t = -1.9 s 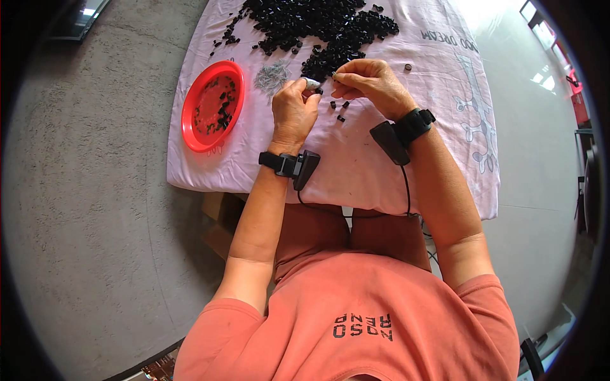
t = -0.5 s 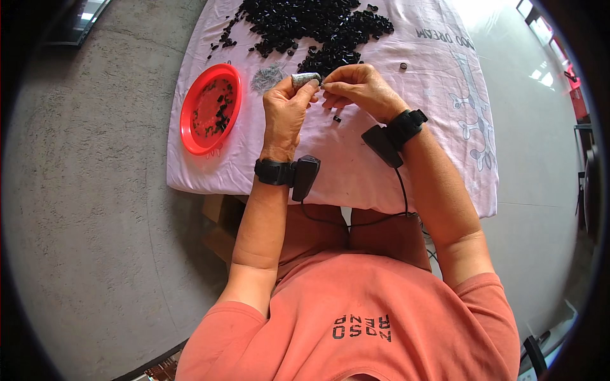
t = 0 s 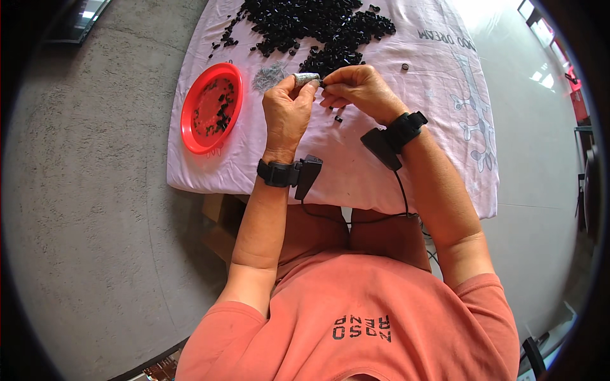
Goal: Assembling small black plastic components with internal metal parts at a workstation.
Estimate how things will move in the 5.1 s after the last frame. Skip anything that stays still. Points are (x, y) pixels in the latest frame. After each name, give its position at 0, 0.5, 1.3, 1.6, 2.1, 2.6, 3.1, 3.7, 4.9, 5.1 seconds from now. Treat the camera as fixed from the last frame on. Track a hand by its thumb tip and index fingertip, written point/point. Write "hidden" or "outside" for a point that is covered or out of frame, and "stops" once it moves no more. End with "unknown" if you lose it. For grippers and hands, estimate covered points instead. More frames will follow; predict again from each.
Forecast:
small black plastic piece: (318, 83) (317, 82) (314, 82) (317, 82) (320, 85) (320, 87) (318, 88) (320, 88) (218, 107) hidden
left hand: (313, 83)/(313, 82) (312, 84)/(312, 81) (310, 81)/(309, 80) (311, 82)/(311, 81) (320, 93)/(317, 84) (322, 95)/(318, 85) (321, 95)/(317, 87) (321, 94)/(317, 87) (224, 108)/(218, 104) (278, 107)/(278, 104)
right hand: (326, 85)/(322, 85) (326, 86)/(322, 86) (324, 82)/(320, 82) (323, 84)/(320, 83) (326, 87)/(323, 82) (327, 84)/(320, 78) (328, 81)/(318, 80) (328, 79)/(318, 80) (351, 76)/(345, 73) (350, 87)/(343, 79)

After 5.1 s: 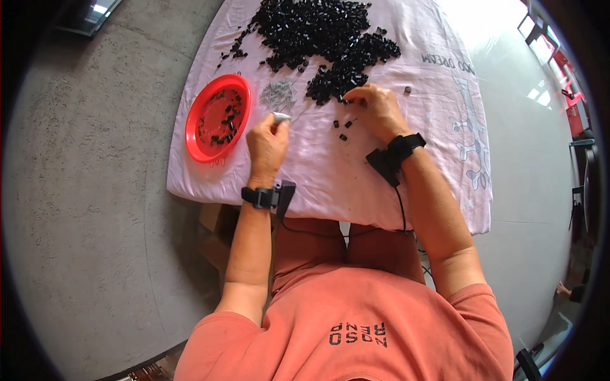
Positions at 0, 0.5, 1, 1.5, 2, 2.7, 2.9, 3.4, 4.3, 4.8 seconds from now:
left hand: (284, 122)/(283, 119) (330, 104)/(334, 97) (323, 107)/(327, 103) (333, 110)/(333, 105) (338, 105)/(335, 101) (329, 129)/(330, 124) (324, 134)/(324, 128) (323, 132)/(325, 127) (302, 102)/(303, 100) (292, 117)/(292, 109)
right hand: (354, 107)/(348, 99) (352, 106)/(346, 102) (354, 105)/(348, 101) (353, 107)/(350, 101) (343, 97)/(338, 97) (348, 91)/(339, 92) (347, 92)/(339, 90) (343, 110)/(337, 105) (341, 97)/(338, 100) (340, 98)/(334, 96)

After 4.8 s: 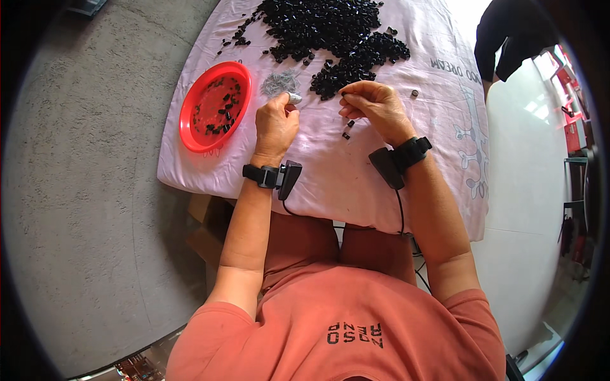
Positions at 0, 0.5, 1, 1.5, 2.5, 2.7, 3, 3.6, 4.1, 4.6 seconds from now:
small black plastic piece: (342, 93) (338, 99) (332, 102) (333, 102) (341, 92) (346, 88) (351, 86) (352, 84) (339, 96) (338, 98)
small black plastic piece: hidden hidden hidden hidden hidden (347, 115) (347, 115) (341, 109) (328, 93) (323, 93)
left hand: (293, 110)/(293, 102) (293, 103)/(295, 97) (326, 93)/(328, 91) (328, 95)/(329, 92) (314, 89)/(313, 90) (312, 95)/(309, 94) (318, 99)/(318, 95) (341, 113)/(336, 107) (328, 95)/(327, 94) (323, 93)/(325, 95)
right hand: (346, 95)/(339, 93) (342, 100)/(336, 97) (338, 103)/(332, 101) (338, 103)/(331, 102) (348, 92)/(341, 93) (353, 87)/(346, 88) (358, 83)/(350, 83) (358, 83)/(351, 83) (346, 96)/(341, 98) (345, 97)/(340, 98)

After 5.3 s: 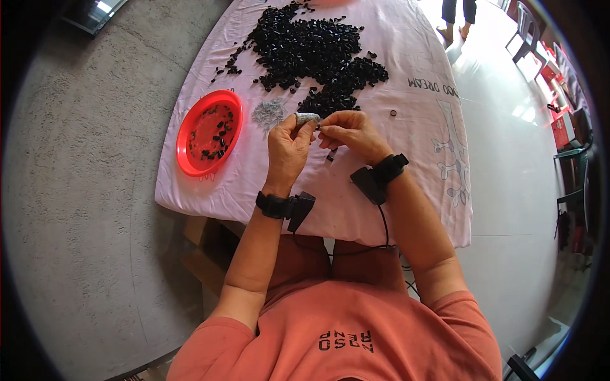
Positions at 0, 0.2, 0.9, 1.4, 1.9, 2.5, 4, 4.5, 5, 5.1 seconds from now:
small black plastic piece: (319, 128) (320, 128) (318, 129) (319, 128) (319, 128) (319, 128) (318, 130) (308, 131) (304, 140) (302, 140)
left hand: (313, 122)/(316, 122) (314, 123)/(315, 122) (313, 124)/(313, 120) (316, 124)/(317, 124) (319, 134)/(320, 123) (318, 134)/(319, 123) (318, 135)/(317, 126) (315, 138)/(309, 126) (310, 147)/(304, 141) (309, 147)/(304, 139)
right hand: (324, 126)/(320, 128) (323, 127)/(319, 129) (322, 130)/(317, 127) (320, 133)/(322, 125) (324, 130)/(324, 122) (325, 126)/(320, 118) (326, 126)/(317, 123) (333, 126)/(328, 123) (342, 150)/(335, 146) (342, 150)/(334, 145)

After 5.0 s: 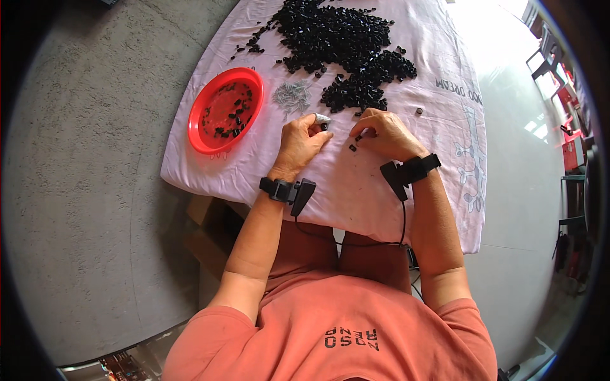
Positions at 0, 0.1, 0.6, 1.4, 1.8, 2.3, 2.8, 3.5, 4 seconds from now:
small black plastic piece: (324, 127) (323, 126) (324, 127) (223, 124) hidden hidden hidden hidden hidden
small black plastic piece: (359, 137) (359, 137) (360, 114) (369, 105) (370, 103) (384, 100) (401, 100) (379, 104) (372, 107)
left hand: (330, 135)/(324, 127) (329, 134)/(324, 126) (330, 133)/(326, 125) (225, 123)/(221, 119) (305, 110)/(307, 105) (332, 93)/(336, 83) (356, 92)/(365, 81) (361, 110)/(365, 105) (350, 107)/(354, 103)
right hand: (363, 141)/(356, 136) (363, 141)/(356, 135) (365, 115)/(360, 115) (373, 104)/(368, 99) (374, 105)/(370, 100) (389, 102)/(386, 95) (401, 103)/(398, 98) (384, 109)/(381, 105) (375, 114)/(371, 106)

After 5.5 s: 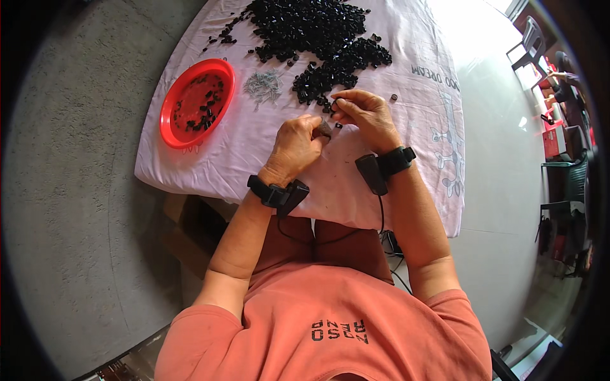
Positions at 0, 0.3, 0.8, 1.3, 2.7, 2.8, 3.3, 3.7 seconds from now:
small black plastic piece: (335, 101) (332, 104) (324, 114) (338, 99) (328, 105) (327, 106) (323, 110) (322, 112)
small black plastic piece: (326, 137) (315, 133) (318, 115) hidden hidden hidden hidden hidden
small metal pin: hidden hidden hidden hidden hidden (292, 107) (316, 106) (318, 109)
left hand: (322, 137)/(322, 132) (312, 134)/(308, 131) (319, 116)/(320, 115) (278, 100)/(281, 95) (290, 110)/(287, 108) (291, 107)/(290, 106) (311, 106)/(309, 96) (314, 107)/(317, 95)
right hand: (339, 100)/(333, 96) (334, 108)/(328, 101) (327, 118)/(325, 113) (341, 99)/(334, 95) (334, 105)/(327, 100) (331, 107)/(324, 103) (328, 111)/(320, 108) (325, 114)/(319, 112)

